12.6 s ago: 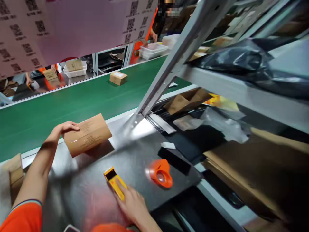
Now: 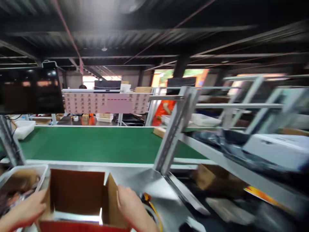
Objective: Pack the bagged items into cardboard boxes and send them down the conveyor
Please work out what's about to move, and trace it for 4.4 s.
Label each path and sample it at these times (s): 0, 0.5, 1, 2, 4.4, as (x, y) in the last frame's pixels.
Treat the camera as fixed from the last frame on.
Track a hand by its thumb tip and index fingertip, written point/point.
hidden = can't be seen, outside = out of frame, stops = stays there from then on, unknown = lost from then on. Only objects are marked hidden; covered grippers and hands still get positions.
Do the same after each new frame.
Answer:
yellow tape dispenser with tape roll: (151, 209) (151, 209) (151, 209) (151, 209) (96, 212)
large cardboard box: (80, 201) (82, 216) (85, 216) (76, 211) (83, 221)
right hand: (122, 192)/(118, 194) outside (99, 226)/(101, 207) (89, 222)/(99, 196) (107, 217)/(93, 204)

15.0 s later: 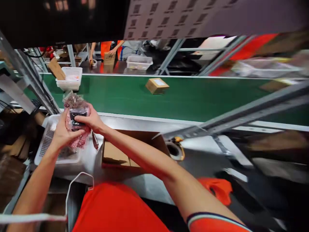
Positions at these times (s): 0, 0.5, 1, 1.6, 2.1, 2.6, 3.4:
large cardboard box: (133, 153) (133, 153) (133, 153) (133, 153) (133, 153) (112, 157) (102, 154)
bunch of pink and black bagged items: (77, 119) (154, 150) (157, 159) (147, 166) (150, 167) hidden hidden
bunch of dark items in clear bags: (67, 152) (67, 152) (67, 152) (67, 152) (67, 152) (70, 141) (79, 153)
small scrap of wrapping: hidden hidden (149, 127) (164, 124) (179, 121) hidden hidden
right hand: (81, 117)/(86, 102) (161, 167)/(151, 140) (162, 149)/(156, 147) (130, 136)/(124, 131) (177, 135)/(171, 125) (108, 148)/(95, 135) unknown

